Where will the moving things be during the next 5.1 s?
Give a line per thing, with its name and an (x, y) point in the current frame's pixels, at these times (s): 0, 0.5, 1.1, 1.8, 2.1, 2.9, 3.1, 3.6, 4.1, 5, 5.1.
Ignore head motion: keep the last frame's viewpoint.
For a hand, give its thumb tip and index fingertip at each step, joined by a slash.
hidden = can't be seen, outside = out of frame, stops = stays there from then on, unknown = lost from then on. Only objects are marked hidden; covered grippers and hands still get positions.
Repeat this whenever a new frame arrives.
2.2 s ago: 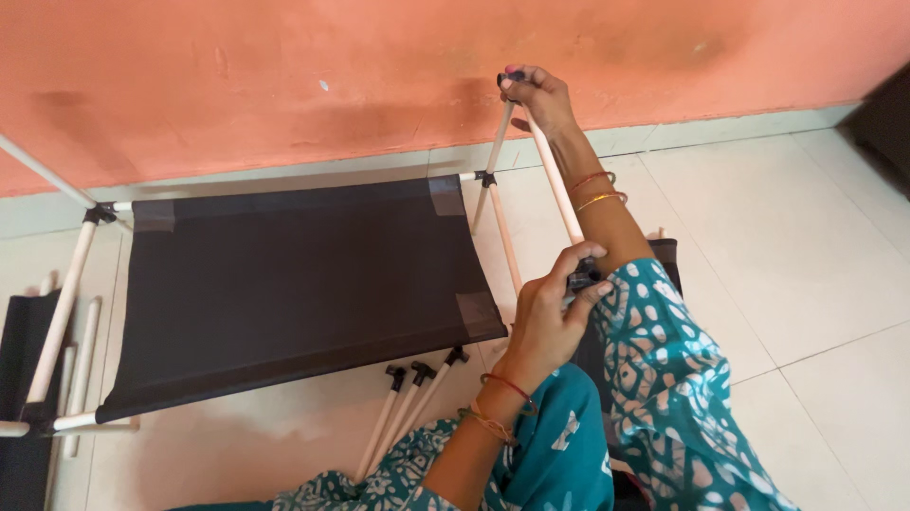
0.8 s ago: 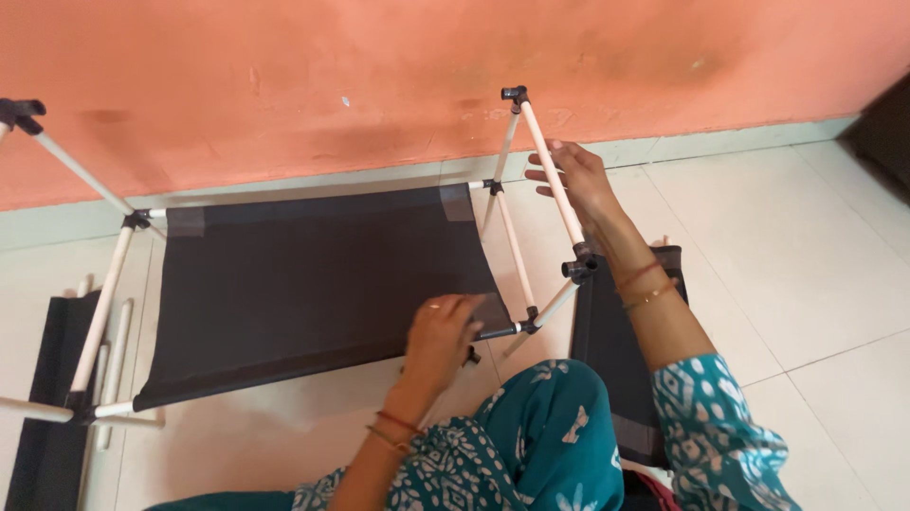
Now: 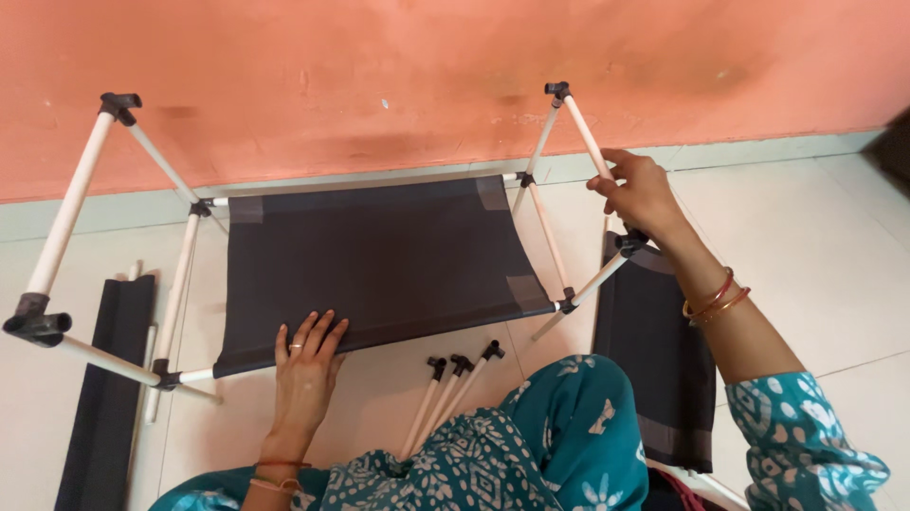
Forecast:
white crossbar with black end connectors: (591, 149) (588, 145) (572, 156) stops
short white rod: (165, 355) (165, 355) (165, 355) (165, 355) (165, 355) (165, 355) (165, 355) (165, 355) (156, 371) (161, 391) (161, 391)
left hand: (345, 354)/(343, 320) (343, 352)/(339, 319) (347, 352)/(339, 320) (352, 354)/(342, 321) (352, 355)/(343, 320) (287, 358)/(280, 347) (229, 408)/(213, 399) (192, 435)/(175, 414) (176, 428)/(174, 430) (176, 413)/(165, 414) (163, 403)/(151, 399)
right hand: (597, 182)/(605, 152) (595, 180)/(606, 161) (528, 245)/(537, 223) (466, 328)/(460, 313) (479, 338)/(469, 323) (481, 333)/(469, 311) (482, 334)/(471, 312) (482, 338)/(474, 313) stops

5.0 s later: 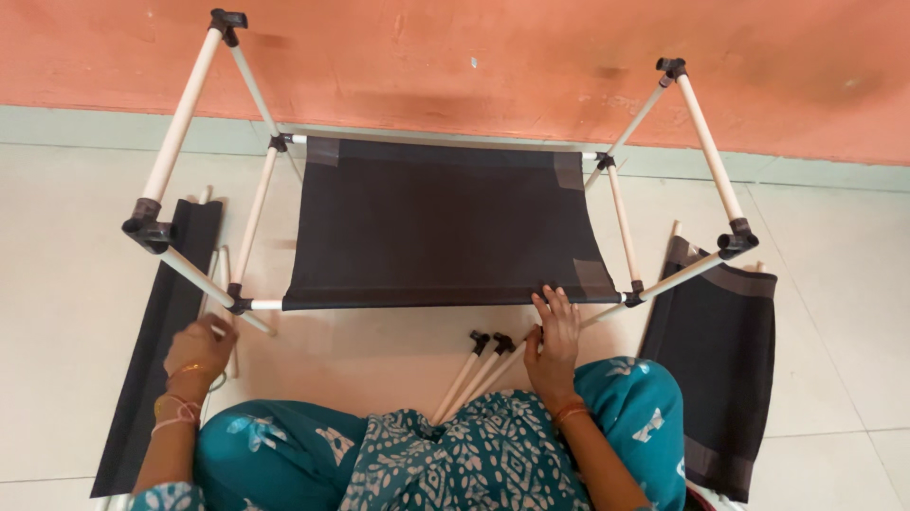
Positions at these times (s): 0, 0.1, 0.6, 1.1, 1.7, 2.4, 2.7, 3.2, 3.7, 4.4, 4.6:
black fabric shelf panel with two white rods: (156, 338) (156, 338) (157, 335) (170, 340) (150, 311) (60, 224) (333, 203) (435, 251) (434, 262) (449, 270) (444, 261)
left hand: (235, 333)/(226, 331) (227, 321)/(217, 315) (159, 346)/(131, 335) (176, 399)/(138, 413) (139, 357)/(117, 377) (70, 294)/(86, 293) (298, 302)/(286, 289) (426, 305)/(420, 305) (430, 315)/(423, 312) (411, 314)/(421, 302) (391, 310)/(397, 297)
right hand: (540, 327)/(535, 295) (539, 327)/(533, 296) (539, 325)/(533, 295) (539, 325)/(533, 295) (536, 326)/(530, 293) (536, 328)/(531, 295) (532, 327)/(531, 295) (494, 340)/(498, 317) (445, 376)/(474, 312) (513, 344)/(523, 321) (542, 333)/(553, 314)

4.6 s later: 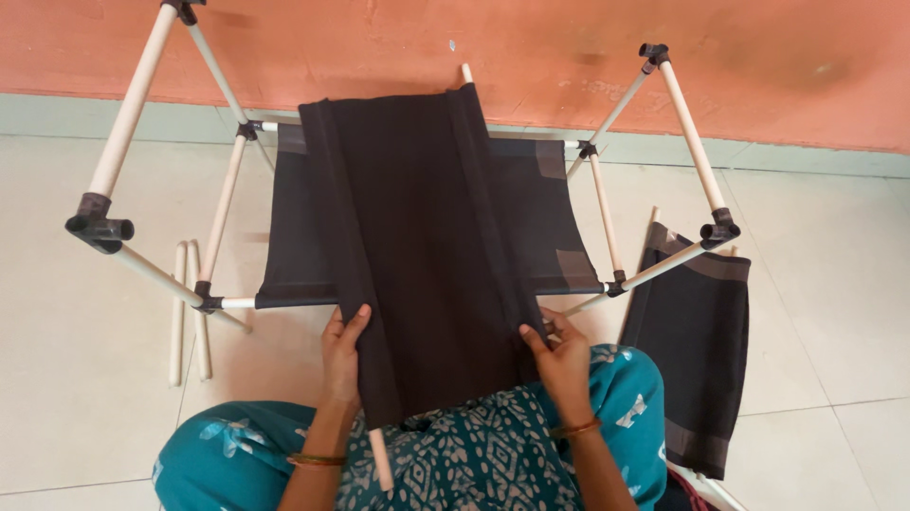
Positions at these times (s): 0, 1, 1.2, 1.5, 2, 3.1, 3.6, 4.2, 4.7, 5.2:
black fabric shelf panel with two white rods: (419, 258) (495, 179) (481, 204) (454, 239) (448, 237) (448, 240) (451, 240) (466, 182) (405, 164) (394, 235)
left hand: (367, 308)/(373, 294) (456, 324)/(467, 317) (440, 330)/(446, 324) (442, 336)/(440, 342) (421, 333)/(433, 325) (450, 351)/(473, 372) (441, 342)/(457, 341) (484, 327)/(480, 308) (523, 258)/(524, 252) (475, 288)/(480, 277)
right hand: (522, 326)/(533, 306) (563, 274)/(580, 242) (551, 308)/(566, 278) (523, 334)/(536, 304) (454, 441)/(457, 407) (454, 381)/(459, 380) (527, 383)/(539, 378) (577, 276)/(576, 255) (561, 280)/(556, 253) (551, 326)/(539, 307)

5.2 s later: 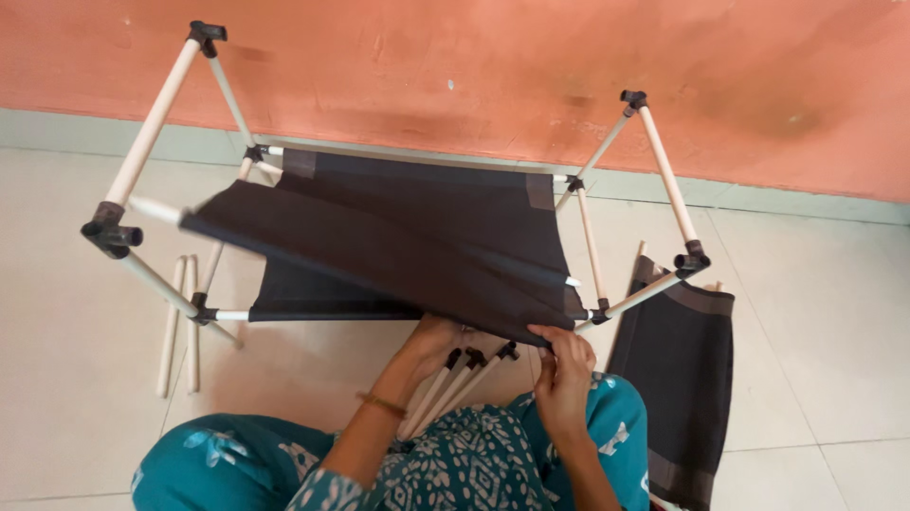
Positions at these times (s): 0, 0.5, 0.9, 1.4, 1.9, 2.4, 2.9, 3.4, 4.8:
black fabric shelf panel with two white rods: (398, 255) (407, 267) (404, 274) (420, 281) (420, 264) (426, 262) (431, 251) (427, 254) (432, 241)
left hand: (473, 310)/(478, 300) (372, 309)/(389, 327) (373, 315)/(380, 339) (375, 316)/(385, 335) (370, 309)/(380, 331) (384, 307)/(406, 325) (150, 300)/(134, 278) (144, 282)/(119, 217) (177, 228)/(142, 216)
right hand: (546, 348)/(534, 329) (526, 336)/(524, 317) (511, 276)/(515, 253) (531, 227)/(538, 219) (472, 311)/(472, 314) (467, 316)/(453, 326) (497, 286)/(476, 282) (490, 286)/(473, 283) (511, 263)/(496, 268)

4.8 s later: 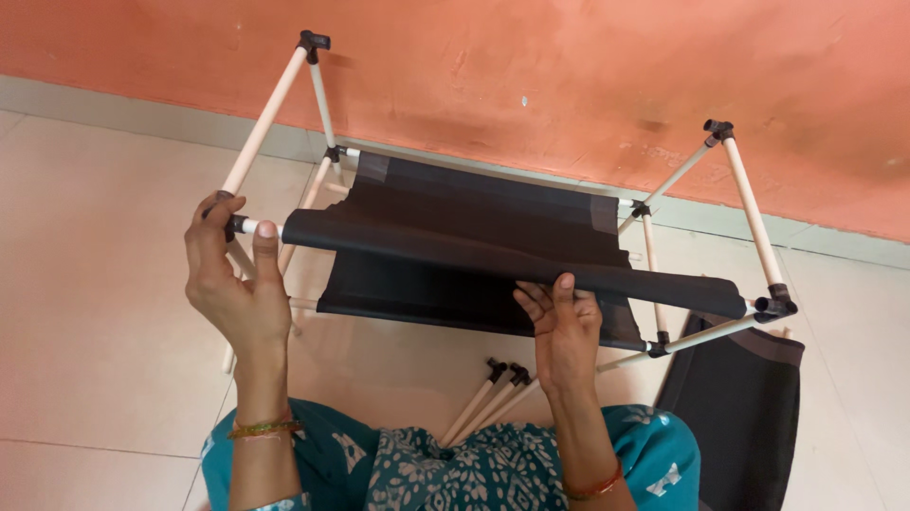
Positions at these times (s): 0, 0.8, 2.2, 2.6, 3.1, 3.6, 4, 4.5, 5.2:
black fabric shelf panel with two white rods: (491, 248) (492, 248) (503, 259) (499, 258) (506, 259) (511, 257) (510, 259) (504, 261) (491, 259)
left hand: (269, 217)/(240, 204) (272, 220)/(255, 202) (551, 295)/(544, 253) (530, 278)/(529, 255) (517, 267)/(521, 251) (525, 268)/(527, 249) (525, 269)/(536, 248) (519, 267)/(535, 248) (448, 155)/(448, 142)
right hand: (568, 278)/(552, 281) (555, 277)/(535, 283) (637, 338)/(617, 342) (804, 320)/(824, 310) (768, 259)/(756, 247) (778, 259)/(756, 246) (777, 261)/(759, 248) (769, 259)/(754, 247) (631, 183)/(632, 164)

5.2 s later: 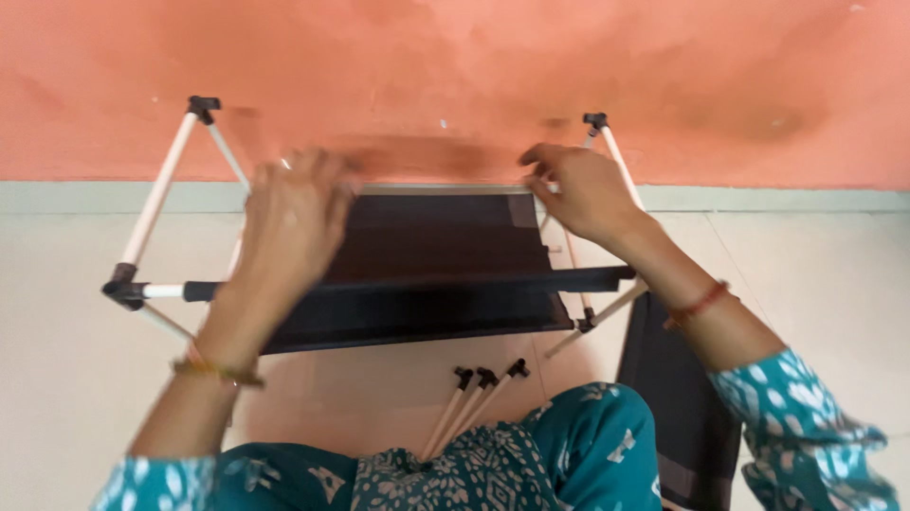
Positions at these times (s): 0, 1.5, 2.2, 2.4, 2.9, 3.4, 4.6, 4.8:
black fabric shelf panel with two white rods: (412, 273) (409, 226) (410, 219) (411, 216) (411, 214) (411, 218) (390, 220) (388, 229)
left hand: (351, 185)/(350, 173) (196, 132)/(209, 111) (196, 133)/(210, 112) (195, 131)/(210, 108) (196, 135)/(211, 108) (196, 138)/(214, 105) (582, 134)/(578, 119) (584, 137)/(578, 133)
right hand: (529, 182)/(528, 165) (372, 142)/(375, 134) (371, 127)/(374, 120) (371, 126)/(377, 122) (369, 122)/(371, 113) (366, 121)/(367, 117) (608, 121)/(600, 120) (603, 129)/(598, 124)

